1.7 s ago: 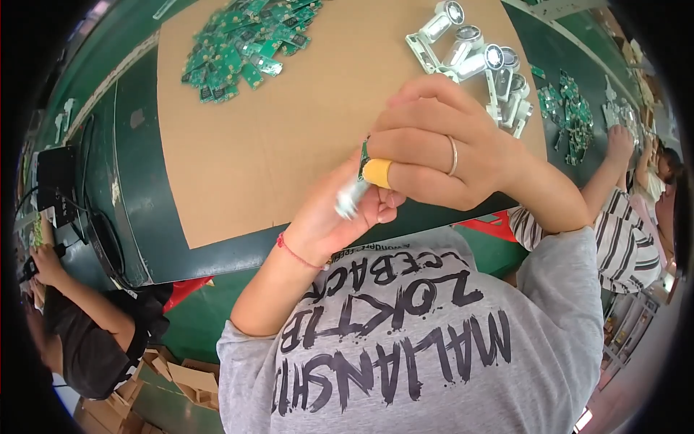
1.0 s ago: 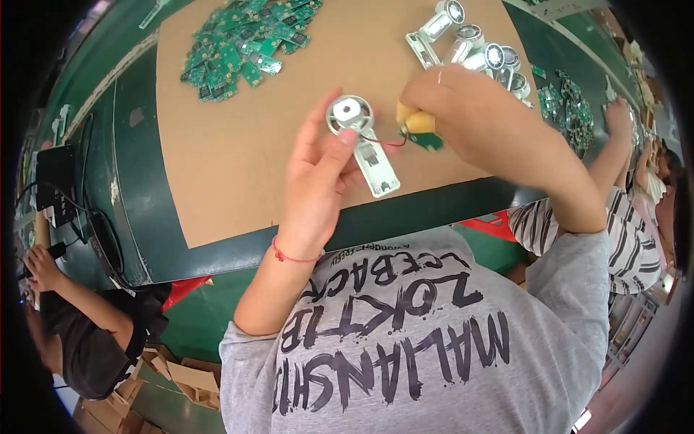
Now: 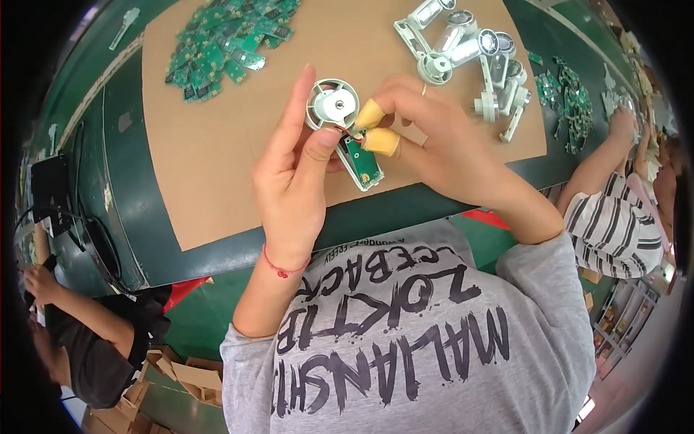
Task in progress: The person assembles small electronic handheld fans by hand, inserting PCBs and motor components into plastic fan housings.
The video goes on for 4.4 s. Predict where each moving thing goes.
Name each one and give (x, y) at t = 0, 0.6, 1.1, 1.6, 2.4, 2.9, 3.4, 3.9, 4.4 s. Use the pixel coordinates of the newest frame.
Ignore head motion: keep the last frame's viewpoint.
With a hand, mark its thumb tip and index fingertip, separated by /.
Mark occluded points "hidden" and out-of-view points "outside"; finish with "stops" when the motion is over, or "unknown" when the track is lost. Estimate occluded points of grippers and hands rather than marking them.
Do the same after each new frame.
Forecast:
white plastic fan housing with motor: (343, 130) (329, 58) hidden hidden hidden hidden hidden hidden hidden
small green circuit board: (361, 161) (341, 86) hidden hidden hidden hidden hidden hidden hidden
white plastic fan housing with motor: (432, 10) (432, 10) (432, 10) (378, 30) (328, 165) (356, 167) (368, 171) (366, 186) (361, 194)
small green circuit board: hidden hidden hidden hidden (228, 63) (236, 124) (313, 153) hidden hidden
left hand: (333, 124)/(306, 72) (335, 79)/(263, 40) (352, 114)/(340, 69) (347, 118)/(339, 84) (244, 79)/(228, 59) (262, 120)/(254, 108) (328, 147)/(327, 125) (327, 152)/(334, 116) (323, 152)/(335, 120)
right hand: (373, 137)/(376, 122) (342, 77)/(343, 98) outside (403, 42)/(392, 34) (354, 172)/(341, 171) (360, 168)/(355, 154) (364, 158)/(361, 137) (368, 145)/(369, 126) (364, 154)/(376, 143)

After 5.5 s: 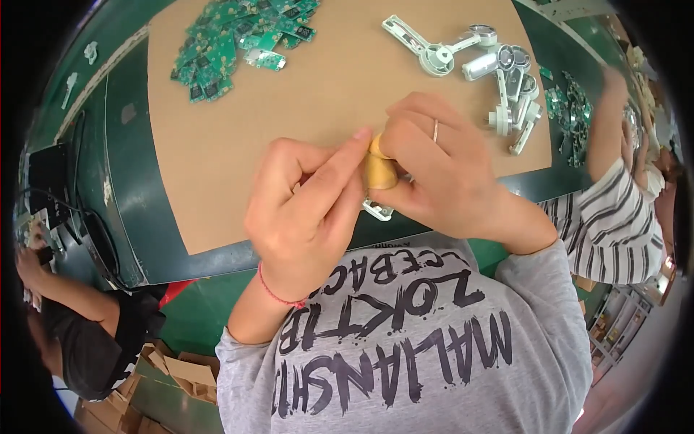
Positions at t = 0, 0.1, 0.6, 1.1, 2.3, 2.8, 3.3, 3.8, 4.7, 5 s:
white plastic fan housing with motor: (382, 204) (381, 204) (388, 164) (387, 200) (357, 133) (358, 118) outside hidden hidden hidden
small green circuit board: hidden hidden (340, 154) (346, 167) (375, 164) (370, 141) hidden hidden hidden hidden
white plastic fan housing with motor: (422, 48) (422, 48) (422, 48) (422, 48) (422, 48) (422, 48) (422, 48) (415, 47) (368, 170) (402, 175)
left hand: (348, 171)/(363, 134) (351, 172)/(365, 136) (355, 153)/(329, 95) (346, 137)/(400, 158) (348, 136)/(323, 79) (350, 126)/(324, 70) (319, 108)/(257, 68) (315, 127)/(307, 88) (345, 162)/(341, 127) (288, 37)/(304, 25)
right hand: (378, 159)/(394, 155) (376, 158)/(390, 153) (369, 139)/(364, 122) (381, 171)/(377, 157) (389, 150)/(384, 135) (378, 129)/(375, 120) outside (409, 36)/(421, 26) (379, 158)/(374, 145) (385, 144)/(373, 141)

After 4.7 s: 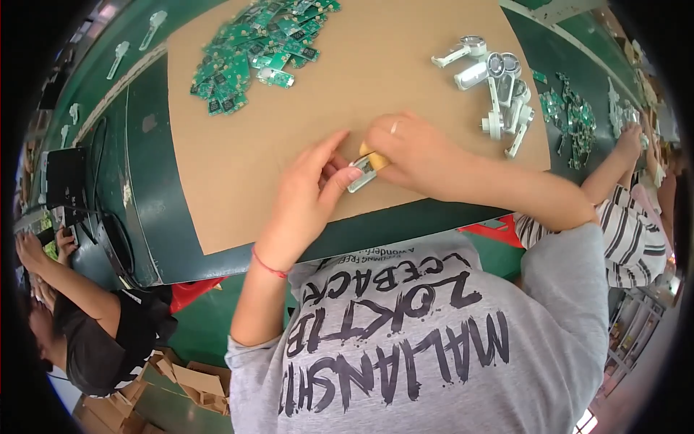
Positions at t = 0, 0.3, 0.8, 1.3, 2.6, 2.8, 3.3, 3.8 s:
white plastic fan housing with motor: (365, 174) (395, 176) (416, 191) (397, 197) (392, 221) (391, 225) (380, 219) (371, 214)
small green circuit board: hidden (303, 58) (352, 140) (357, 158) (340, 205) (342, 218) (332, 201) (331, 195)
left hand: (348, 170)/(344, 139) (294, 58)/(308, 46) (361, 142)/(353, 128) (357, 161)/(369, 131) (343, 189)/(356, 163) (343, 194)/(356, 173) (344, 185)/(350, 153) (342, 178)/(353, 154)
right hand: (379, 167)/(374, 154) (383, 152)/(372, 150) (392, 151)/(379, 143) (397, 159)/(406, 154) (382, 201)/(388, 173) (388, 204)/(389, 180) (372, 181)/(380, 168) (376, 172)/(376, 164)

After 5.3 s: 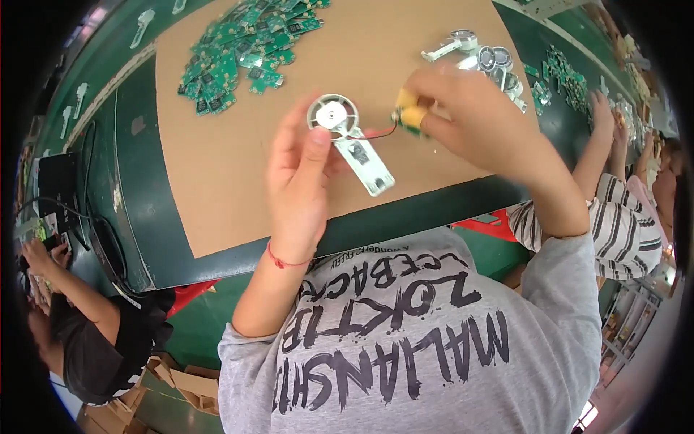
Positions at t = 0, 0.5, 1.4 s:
white plastic fan housing with motor: (348, 141) (342, 138) outside
small green circuit board: (410, 123) (360, 166) hidden
left hand: (317, 124)/(325, 93) (341, 144)/(310, 90) (333, 127)/(293, 77)
right hand: (418, 116)/(413, 104) (371, 154)/(365, 148) outside

